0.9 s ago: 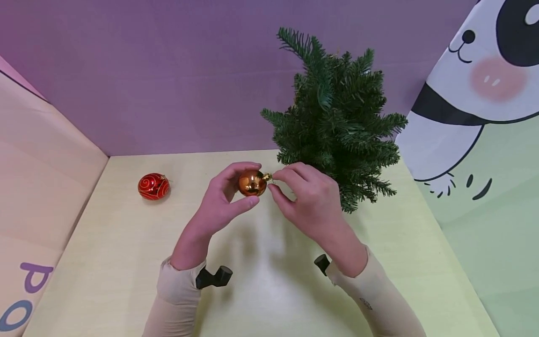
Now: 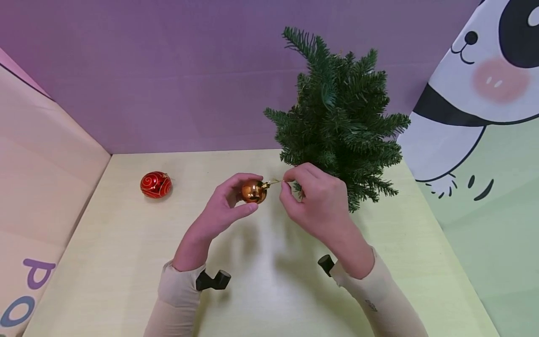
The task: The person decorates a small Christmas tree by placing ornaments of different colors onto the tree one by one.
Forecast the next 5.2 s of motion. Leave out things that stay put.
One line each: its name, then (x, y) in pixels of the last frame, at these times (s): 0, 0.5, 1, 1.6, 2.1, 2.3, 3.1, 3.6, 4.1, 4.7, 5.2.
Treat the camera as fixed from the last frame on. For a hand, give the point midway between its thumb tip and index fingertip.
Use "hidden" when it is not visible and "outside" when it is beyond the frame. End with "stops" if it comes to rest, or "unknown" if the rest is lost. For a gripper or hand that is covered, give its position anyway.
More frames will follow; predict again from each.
shiny copper-gold ball ornament: (254, 191) (280, 205) (286, 209) (276, 209) (274, 202) (275, 188) (272, 184) (274, 177) (275, 176) (280, 169) (278, 173)
left hand: (253, 190) (261, 194) (265, 189) (266, 190) (264, 183) (263, 178) (264, 164) (267, 158) (269, 156) (272, 151) (273, 152)
right hand: (278, 182) (273, 185) (271, 187) (274, 188) (280, 186) (278, 180) (279, 164) (281, 159) stops

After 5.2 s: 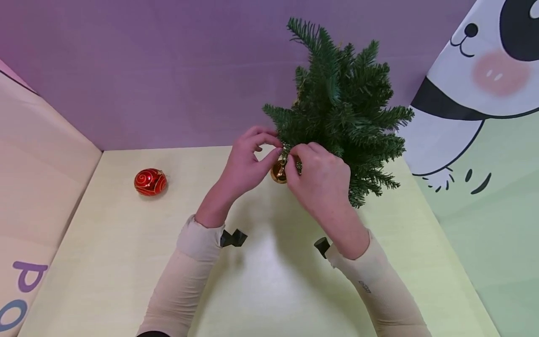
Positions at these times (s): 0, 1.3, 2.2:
left hand: (274, 150) (274, 155) (251, 169)
right hand: (284, 156) (291, 159) (374, 109)

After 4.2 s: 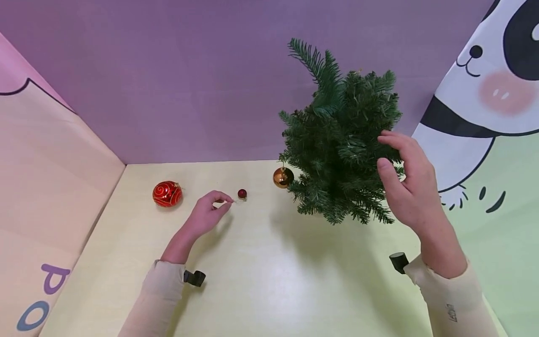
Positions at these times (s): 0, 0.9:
right hand: (369, 149) (380, 101)

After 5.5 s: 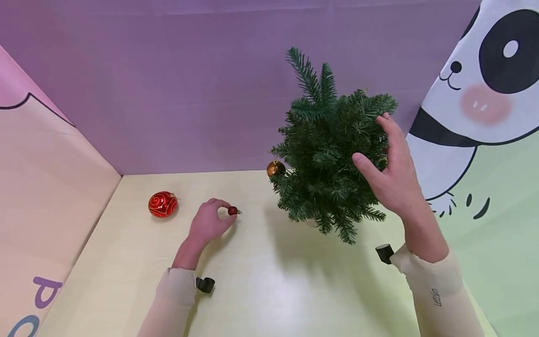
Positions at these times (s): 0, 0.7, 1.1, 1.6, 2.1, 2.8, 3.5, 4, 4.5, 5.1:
small dark red ball ornament: (232, 211) (237, 221) (242, 230) (249, 238) (257, 236) (264, 226) (273, 211) (279, 204) (289, 203) (296, 205)
small green Christmas tree: (332, 161) (334, 162) (336, 161) (341, 161) (343, 160) stops
left hand: (227, 211) (232, 222) (237, 230) (244, 239) (252, 239) (259, 228) (268, 212) (275, 207) (283, 205) (289, 208)

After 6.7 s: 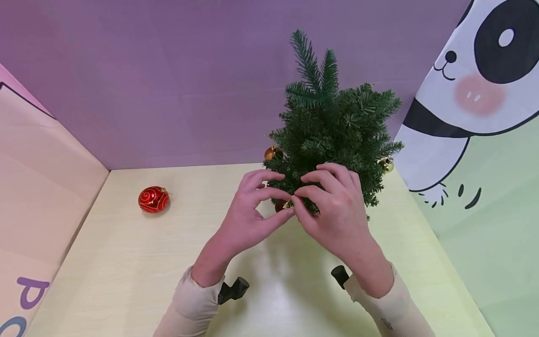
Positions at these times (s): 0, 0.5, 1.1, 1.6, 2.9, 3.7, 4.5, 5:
small dark red ball ornament: (281, 206) (287, 213) (283, 200) (294, 193) (290, 191) stops
left hand: (284, 205) (279, 201) (277, 185) (282, 175) (283, 172) (283, 177) (274, 179) (261, 178)
right hand: (287, 196) (286, 195) (291, 183) (297, 175) (296, 176) (296, 176) (313, 174) (375, 128)

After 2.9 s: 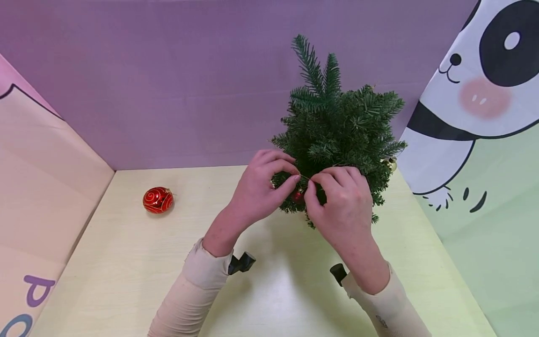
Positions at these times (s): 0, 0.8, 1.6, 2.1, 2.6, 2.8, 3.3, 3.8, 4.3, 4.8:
left hand: (290, 177) (290, 182) (281, 185) (267, 184) (249, 194) (245, 196) (240, 199) (229, 214) (214, 245) (175, 277)
right hand: (304, 180) (305, 181) (324, 179) (386, 130) (388, 96) (384, 99) (374, 105) (372, 106) (371, 110) (370, 114)

